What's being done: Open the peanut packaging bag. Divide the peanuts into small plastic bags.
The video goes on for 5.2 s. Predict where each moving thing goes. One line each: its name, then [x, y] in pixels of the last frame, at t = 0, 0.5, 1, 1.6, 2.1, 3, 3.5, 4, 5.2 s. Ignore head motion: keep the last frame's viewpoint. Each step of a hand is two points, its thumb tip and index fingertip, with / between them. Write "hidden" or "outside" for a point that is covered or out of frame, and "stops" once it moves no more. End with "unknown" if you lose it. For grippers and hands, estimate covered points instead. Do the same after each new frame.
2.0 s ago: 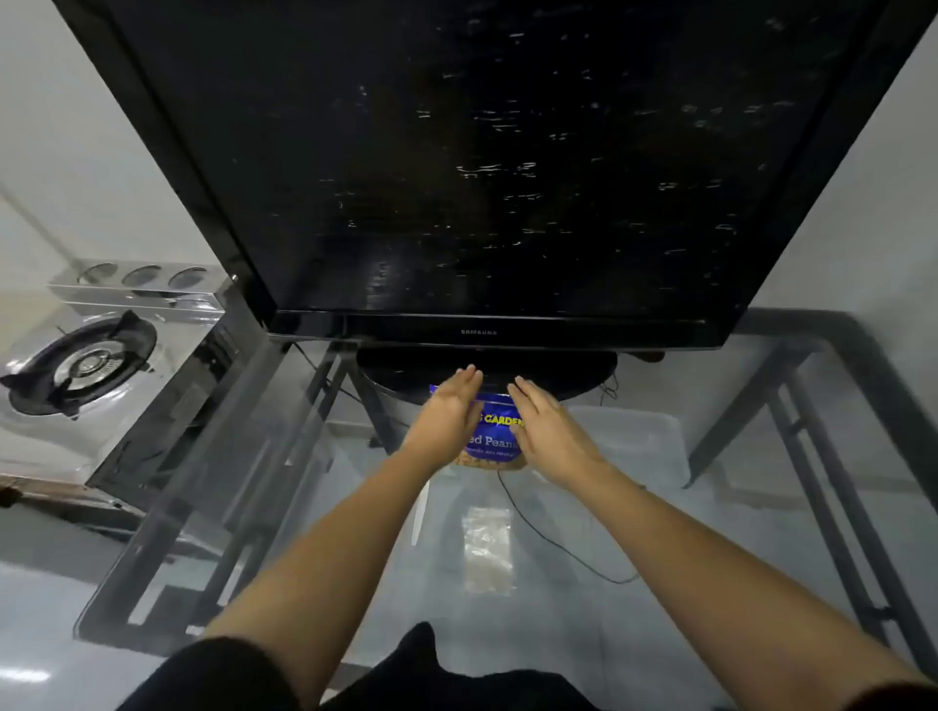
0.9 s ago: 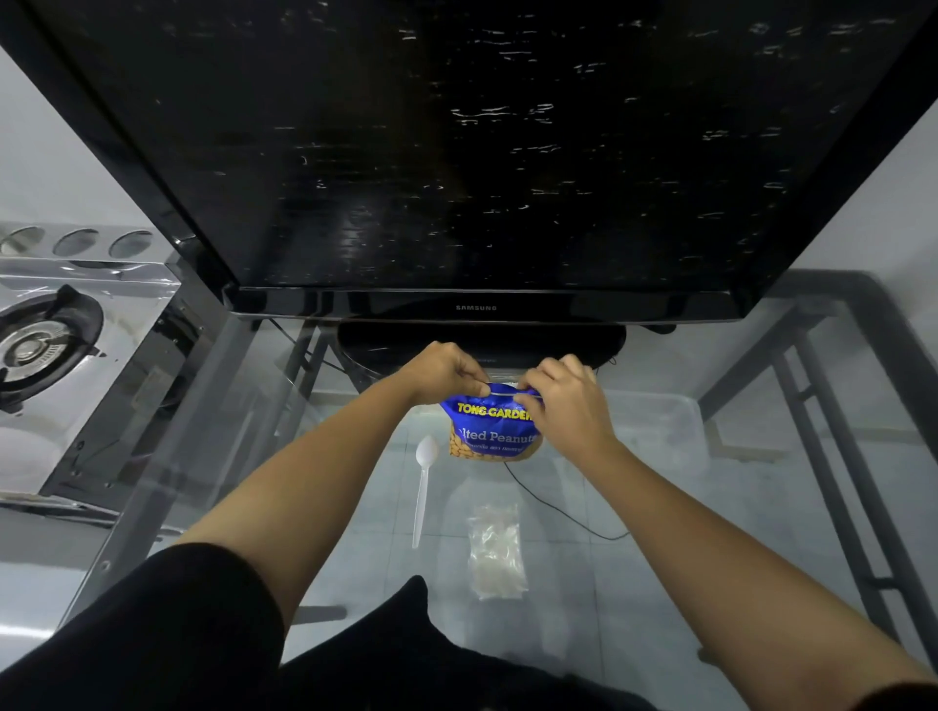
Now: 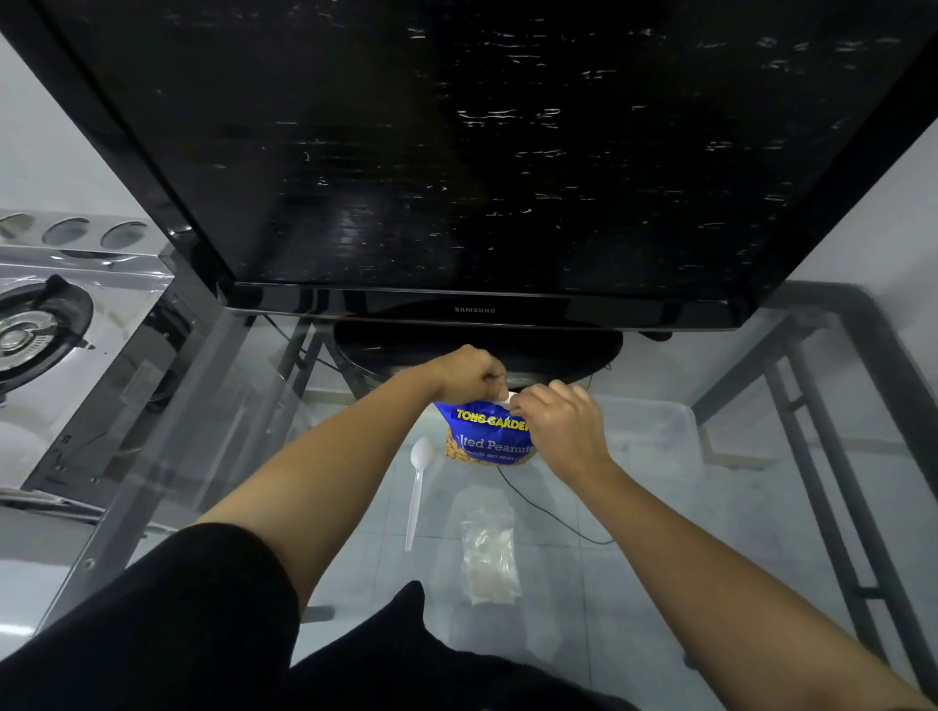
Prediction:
white plastic spoon: [416, 490] [416, 490] [416, 490] [420, 479] [436, 363] [456, 373] stops
small clear plastic bag: hidden hidden hidden hidden hidden hidden [489, 552] [498, 554] [506, 526]
left hand: [502, 393]/[497, 394] [507, 356]/[510, 352] [464, 398]/[476, 358] [417, 506]/[401, 504] [415, 359]/[417, 347] [467, 495]/[469, 491] [493, 572]/[488, 557] [495, 557]/[495, 551] [492, 515]/[506, 507]
right hand: [501, 441]/[520, 411] [508, 441]/[513, 442] [518, 414]/[530, 371] [517, 406]/[527, 366] [516, 408]/[528, 365] [539, 485]/[531, 468] [539, 569]/[547, 521] [531, 520]/[525, 537] [513, 524]/[531, 480]

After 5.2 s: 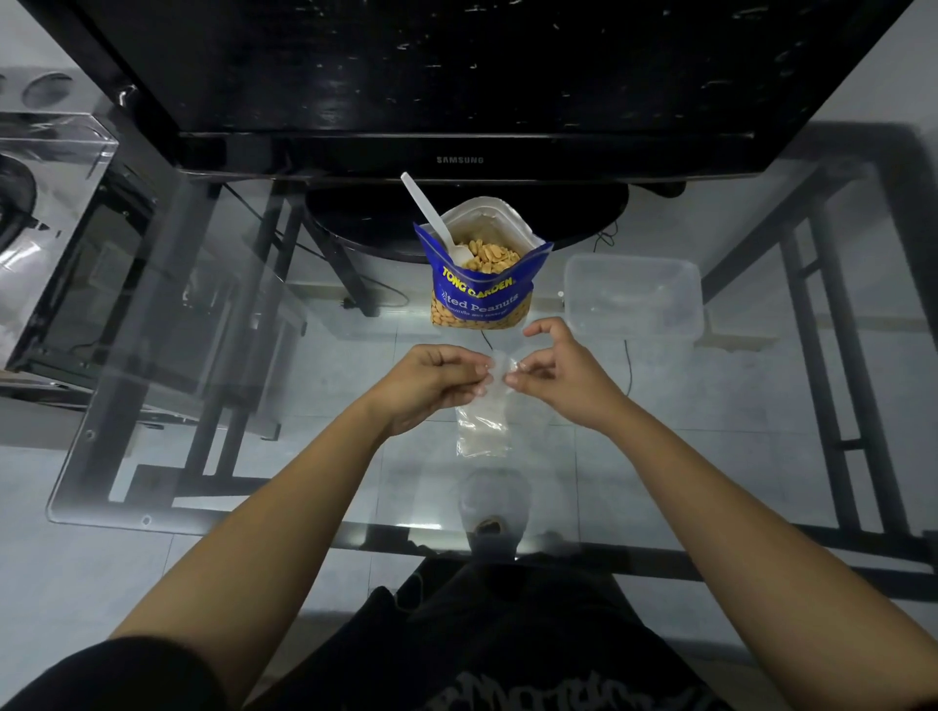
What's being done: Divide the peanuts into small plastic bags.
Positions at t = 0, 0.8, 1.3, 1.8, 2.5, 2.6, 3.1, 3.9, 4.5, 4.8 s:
white plastic spoon: [437, 221] [437, 221] [437, 221] [434, 223] [440, 233] [430, 220] [457, 124] [457, 242] [427, 221] [428, 158]
small clear plastic bag: [495, 381] [496, 345] [507, 322] [549, 266] [549, 247] [540, 242] [502, 206] [545, 251] [538, 237] [511, 209]
left hand: [481, 370]/[494, 363] [474, 343]/[454, 291] [475, 293]/[459, 266] [417, 186]/[424, 202] [388, 201]/[397, 202] [376, 191]/[383, 190] [433, 52]/[438, 77] [420, 209]/[430, 218] [374, 185]/[380, 187] [384, 95]/[394, 108]
right hand: [502, 378]/[521, 335] [505, 387]/[517, 302] [482, 342]/[496, 289] [510, 283]/[532, 237] [512, 264]/[536, 213] [504, 260]/[528, 210] [463, 209]/[494, 165] [513, 251]/[535, 223] [505, 249]/[533, 207] [473, 226]/[502, 183]

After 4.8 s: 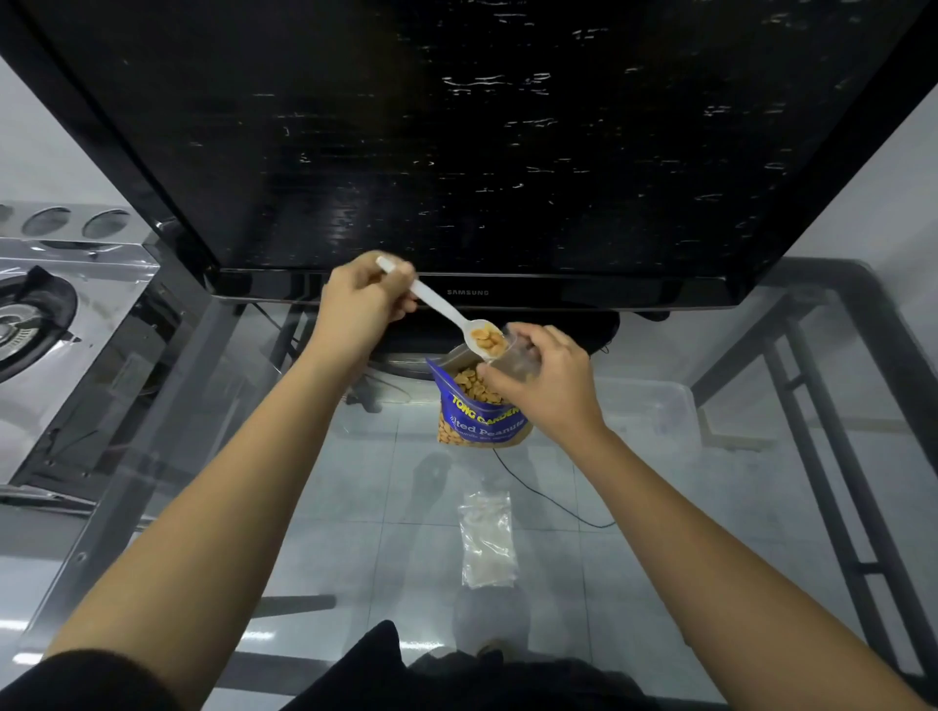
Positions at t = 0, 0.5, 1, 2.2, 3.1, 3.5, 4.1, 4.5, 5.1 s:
white plastic spoon: [443, 306] [424, 298] [464, 374] [453, 365] stops
small clear plastic bag: [517, 356] [521, 368] [558, 400] [625, 539] stops
small clear plastic bag: hidden hidden hidden hidden [490, 535] [518, 527] [535, 507] [530, 486] [525, 461]
left hand: [409, 264]/[418, 276] [394, 278]/[404, 287] [458, 351]/[443, 327] [600, 528]/[578, 524] [474, 520]/[468, 515] [490, 490]/[486, 473] [500, 501]/[525, 457] [502, 491]/[510, 486] [475, 450]/[475, 451]
right hand: [482, 365]/[507, 326] [498, 353]/[523, 331] [547, 367]/[566, 373] [645, 505]/[648, 488] [503, 519]/[507, 513] [513, 503]/[526, 471] [542, 507]/[545, 444] [572, 468]/[562, 460] [561, 461]/[548, 464]

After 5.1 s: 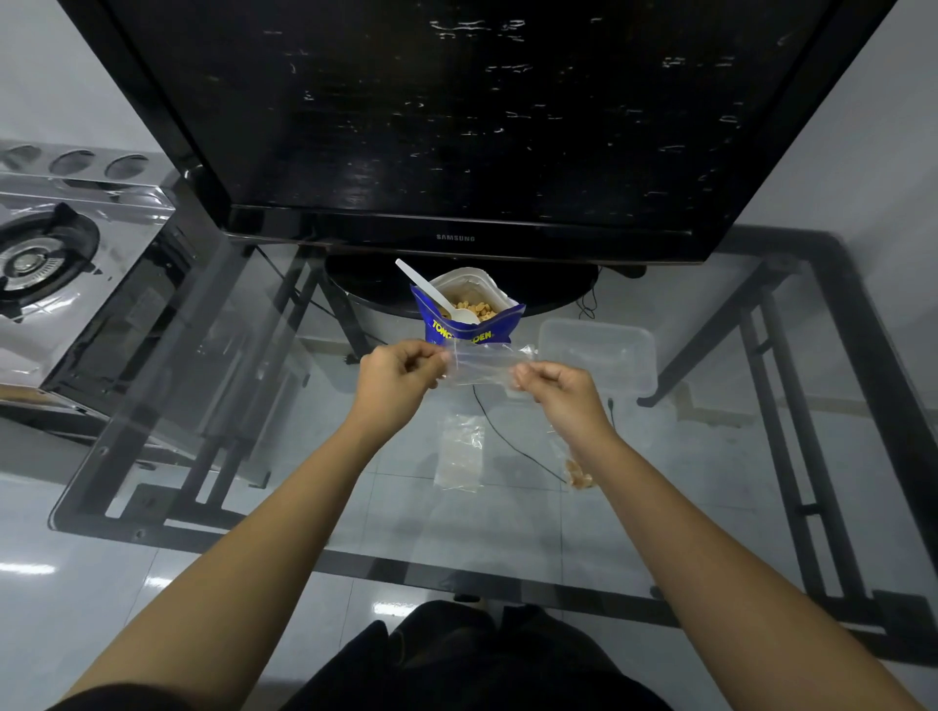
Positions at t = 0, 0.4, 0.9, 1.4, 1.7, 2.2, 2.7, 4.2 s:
small clear plastic bag: [487, 365] [479, 354] [472, 325] [484, 306] [504, 310] [507, 318] [515, 310] [519, 312]
left hand: [444, 352]/[445, 356] [435, 339]/[444, 353] [443, 311]/[447, 325] [445, 272]/[440, 278] [421, 253]/[421, 274] [407, 265]/[414, 279] [400, 273]/[411, 284] [426, 259]/[434, 274]
right hand: [518, 366]/[508, 371] [528, 349]/[518, 343] [439, 347]/[465, 292] [459, 320]/[479, 284] [475, 311]/[494, 287] [479, 312]/[495, 293] [487, 306]/[502, 287] [493, 303]/[513, 292]

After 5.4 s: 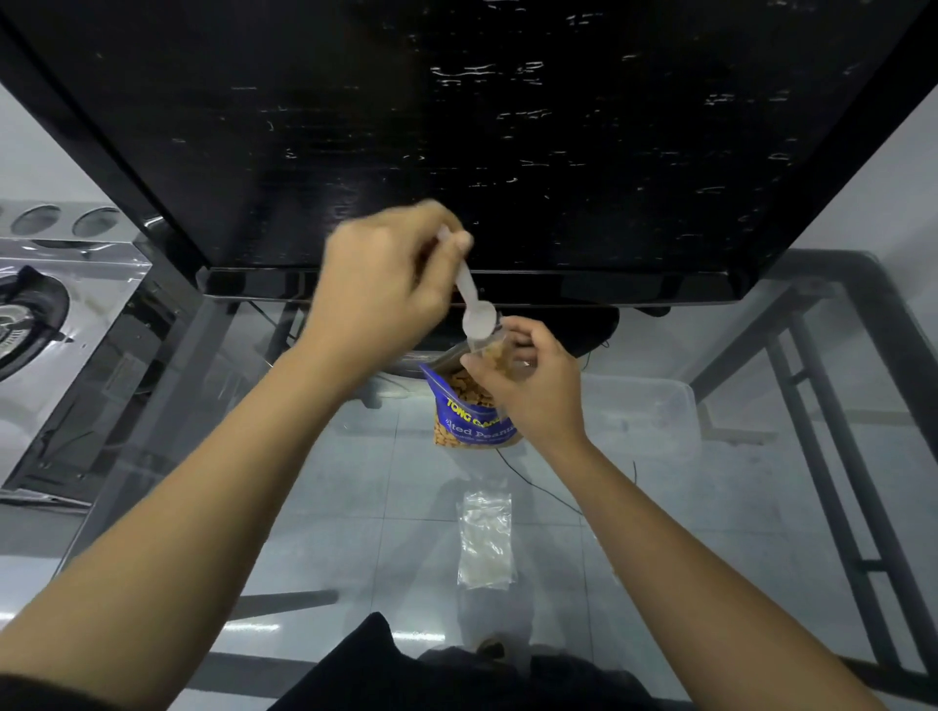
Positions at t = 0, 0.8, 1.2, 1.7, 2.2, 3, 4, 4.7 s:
white plastic spoon: [466, 286] [438, 366] stops
small clear plastic bag: [609, 533] [609, 533] [609, 533] [631, 532] [706, 557] [686, 549] stops
small clear plastic bag: [501, 356] [577, 445] [593, 529] [609, 545] [683, 562] [637, 565] stops
small clear plastic bag: hidden hidden hidden hidden hidden [480, 525] [471, 518] [515, 492]
left hand: [437, 214]/[436, 230] [545, 460]/[530, 428] [561, 534]/[563, 532] [580, 573]/[582, 539] [643, 579]/[639, 545] [471, 546]/[462, 515] [470, 538]/[452, 500] [456, 516]/[441, 521]
right hand: [466, 356]/[499, 322] [545, 409]/[573, 415] [621, 499]/[610, 482] [644, 580]/[617, 532] [689, 598]/[673, 565] [493, 517]/[491, 481] [488, 517]/[491, 512] [517, 486]/[533, 471]

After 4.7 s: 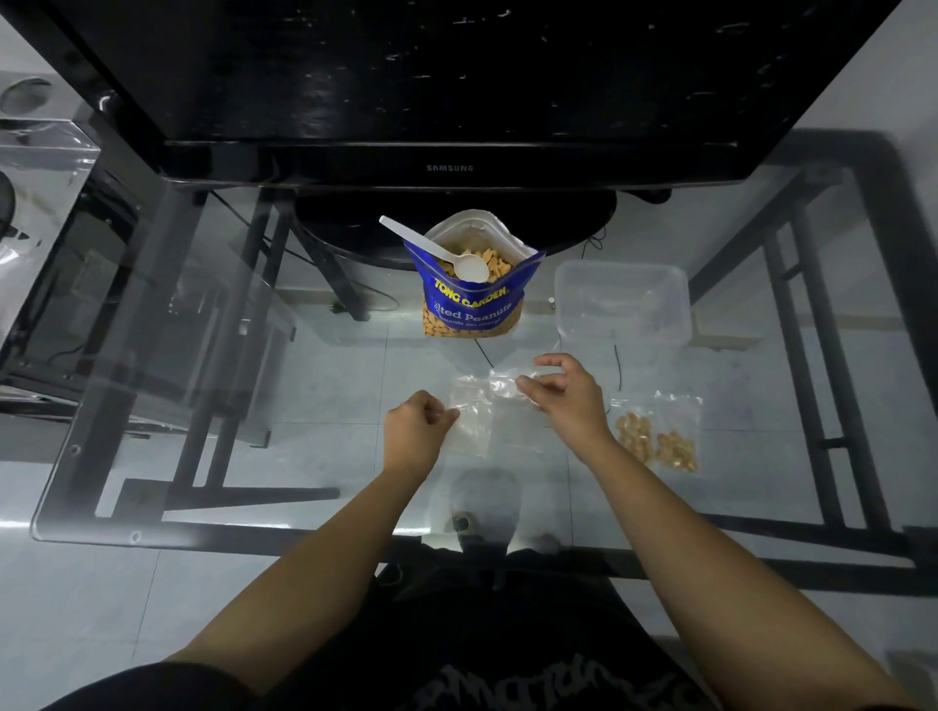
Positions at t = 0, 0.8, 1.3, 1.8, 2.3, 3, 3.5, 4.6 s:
white plastic spoon: [437, 251] [437, 251] [437, 251] [437, 251] [437, 251] [437, 251] [437, 250] [456, 250]
small clear plastic bag: [516, 384] [494, 387] [507, 379] [505, 378] [499, 330] [496, 312] [526, 269] [544, 266]
left hand: [456, 408]/[441, 413] [483, 377]/[495, 374] [485, 373]/[499, 366] [471, 352]/[469, 351] [445, 316]/[453, 318] [460, 307]/[471, 304] [406, 214]/[400, 228] [399, 219]/[407, 226]
right hand: [518, 378]/[535, 364] [495, 377]/[523, 300] [508, 375]/[532, 298] [514, 383]/[529, 301] [504, 342]/[520, 255] [454, 343]/[478, 264] [485, 286]/[512, 238] [500, 283]/[522, 239]

